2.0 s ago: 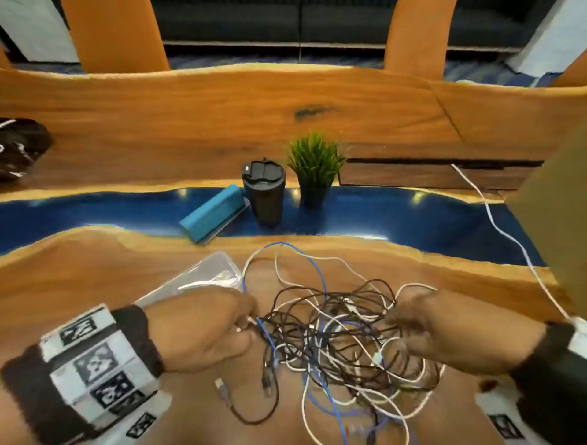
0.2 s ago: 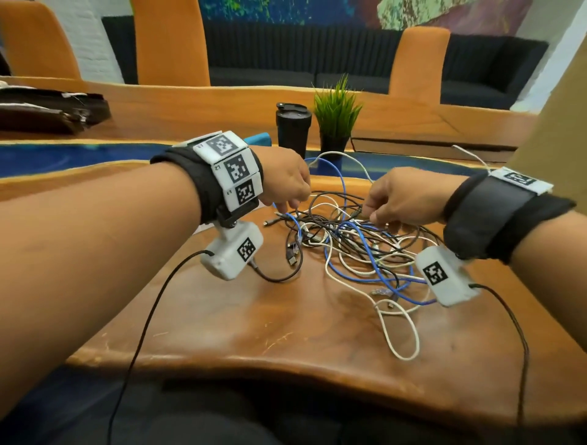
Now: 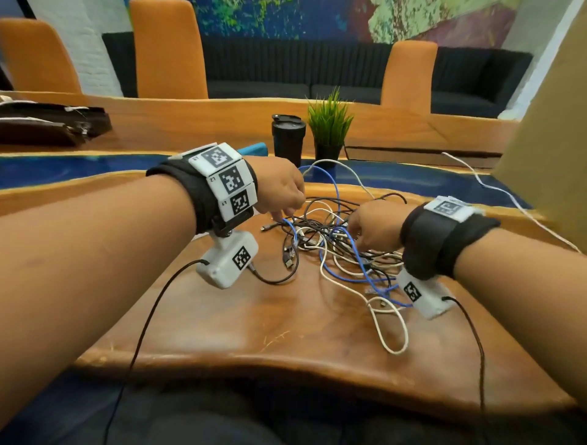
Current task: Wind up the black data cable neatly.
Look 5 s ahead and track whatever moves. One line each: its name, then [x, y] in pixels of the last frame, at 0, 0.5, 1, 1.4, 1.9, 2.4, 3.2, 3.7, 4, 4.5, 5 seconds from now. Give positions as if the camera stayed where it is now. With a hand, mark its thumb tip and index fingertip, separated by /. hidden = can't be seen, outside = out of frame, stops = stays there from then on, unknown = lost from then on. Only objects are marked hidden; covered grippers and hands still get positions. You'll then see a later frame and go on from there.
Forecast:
black data cable: [349, 225] [354, 152] hidden hidden hidden hidden [332, 174] [320, 196] [341, 179] [373, 89] [335, 86]
left hand: [301, 198]/[303, 204] [312, 145]/[313, 141] unknown
right hand: [352, 244]/[350, 242] [368, 151]/[368, 156] unknown

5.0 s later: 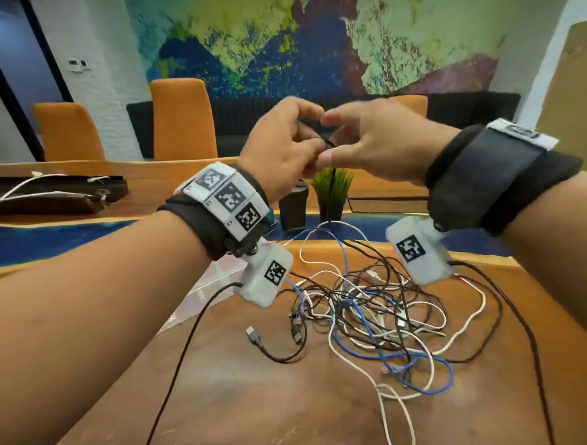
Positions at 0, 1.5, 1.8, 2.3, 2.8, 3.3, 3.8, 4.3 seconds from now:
black data cable: [331, 174] [293, 178] [300, 201] [303, 176] [276, 162] [308, 186] [327, 201] [437, 262]
left hand: [321, 142]/[318, 117] [288, 131]/[296, 147] [306, 139]/[307, 163] [298, 166]/[311, 187] [259, 117]/[274, 123] [306, 174]/[293, 192] [302, 181]/[294, 192] [322, 231]/[312, 235]
right hand: [318, 156]/[317, 135] [321, 171]/[308, 181] [301, 218]/[304, 224] [314, 141]/[323, 143] [292, 232]/[282, 223] [303, 197]/[303, 205] [338, 94]/[328, 126] [381, 63]/[356, 95]

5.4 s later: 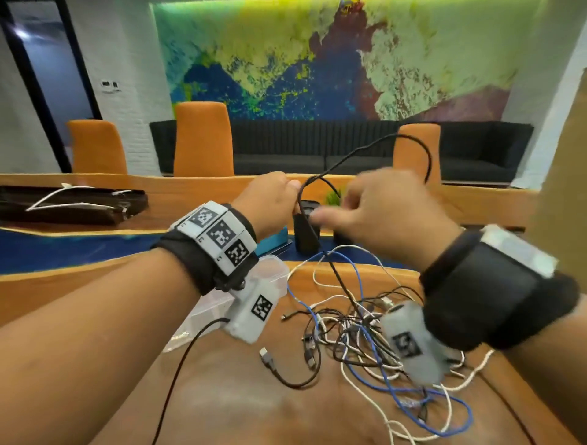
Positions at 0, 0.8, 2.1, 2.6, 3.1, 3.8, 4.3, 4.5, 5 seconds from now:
black data cable: [316, 179] [361, 207] [365, 242] [339, 209] [346, 211] [315, 190] [351, 208] [334, 204] [323, 183]
left hand: [295, 182]/[291, 204] [289, 180]/[285, 205] [352, 246]/[328, 251] [293, 214]/[282, 219] [304, 216]/[291, 234] [312, 148]/[323, 159] [354, 222]/[331, 230] [319, 219]/[303, 234] [324, 149]/[330, 160]
right hand: [317, 207]/[349, 218] [411, 175]/[402, 167] [373, 245]/[371, 248] [412, 206]/[399, 200] [408, 200]/[394, 180] [332, 248]/[331, 249] [370, 197]/[363, 198] [386, 185]/[381, 192] [343, 264]/[347, 264]

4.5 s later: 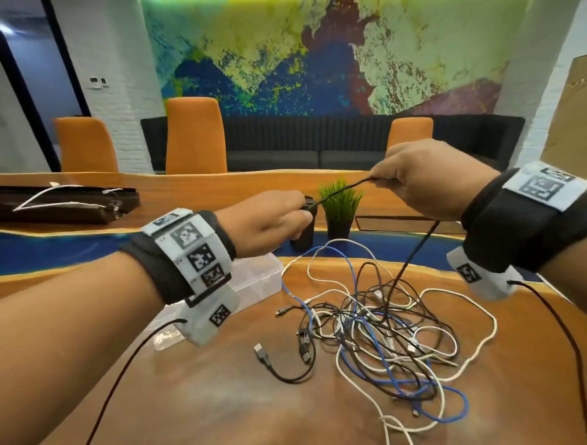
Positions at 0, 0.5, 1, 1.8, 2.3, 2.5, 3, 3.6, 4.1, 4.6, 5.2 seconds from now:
black data cable: [326, 197] [313, 177] [332, 186] [347, 179] [303, 176] [299, 160] [269, 122] [298, 174] [302, 175] [286, 178] [313, 165]
left hand: [311, 212]/[295, 228] [314, 142]/[320, 153] [330, 184]/[333, 201] [350, 180]/[338, 202] [241, 175]/[230, 188] [230, 162]/[223, 178] [190, 127]/[194, 145] [300, 155]/[299, 170] [311, 165]/[311, 174] [293, 171]/[291, 182] [323, 139]/[325, 154]
right hand: [378, 178]/[373, 185] [335, 258]/[339, 257] [350, 163]/[355, 173] [349, 183]/[349, 185] [394, 193]/[393, 205] [411, 176]/[412, 184] [452, 191]/[448, 198] [499, 152]/[497, 151] [321, 178]/[315, 158] [316, 145]/[308, 151] [307, 222]/[305, 225]

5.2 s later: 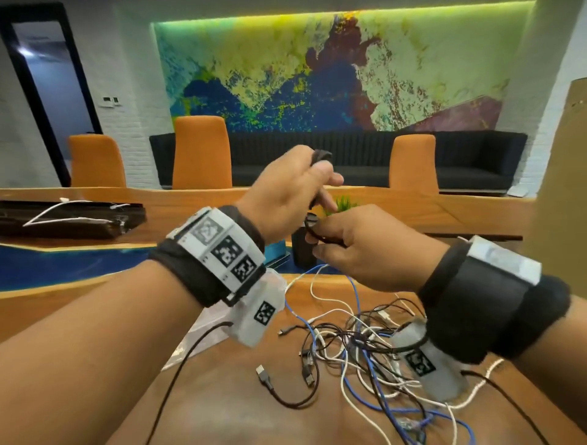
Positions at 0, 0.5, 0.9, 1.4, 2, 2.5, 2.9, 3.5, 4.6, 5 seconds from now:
black data cable: [316, 188] [317, 223] [314, 207] [316, 200] [198, 154] [247, 191] [315, 224] [338, 242] [325, 179] [297, 166]
left hand: [326, 163]/[329, 177] [320, 217]/[317, 235] [315, 188]/[328, 203] [312, 164]/[324, 179] [173, 124]/[181, 140] [226, 162]/[235, 180] [298, 194]/[311, 216] [324, 205]/[330, 234] [318, 133]/[319, 170] [276, 135]/[286, 160]
right hand: [310, 244]/[309, 247] [351, 192]/[343, 199] [315, 196]/[303, 184] [322, 181]/[314, 186] [390, 217]/[379, 225] [435, 247]/[434, 248] [395, 235]/[392, 229] [358, 246]/[331, 252] [322, 216]/[320, 227] [377, 219]/[371, 227]

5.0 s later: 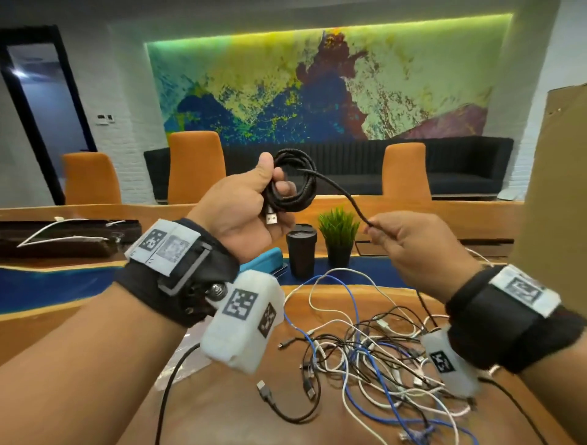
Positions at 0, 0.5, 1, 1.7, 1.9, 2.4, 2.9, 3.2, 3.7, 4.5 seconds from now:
black data cable: [292, 182] [334, 208] [332, 204] [218, 187] [266, 195] [250, 196] [291, 204] [297, 226] [294, 236] [327, 273]
left hand: [271, 153]/[281, 177] [315, 174]/[326, 203] [323, 186]/[318, 207] [204, 163]/[210, 176] [252, 164]/[258, 187] [225, 179]/[241, 193] [274, 196]/[277, 203] [291, 214]/[300, 222] [289, 234]/[291, 239] [319, 263]/[320, 271]
right hand: [371, 230]/[366, 238] [352, 206]/[346, 197] [339, 211]/[331, 226] [382, 237]/[373, 254] [313, 200]/[310, 217] [375, 225]/[355, 238] [303, 327]/[310, 343] [315, 329]/[305, 336] [300, 331]/[281, 331] [331, 245]/[328, 255]

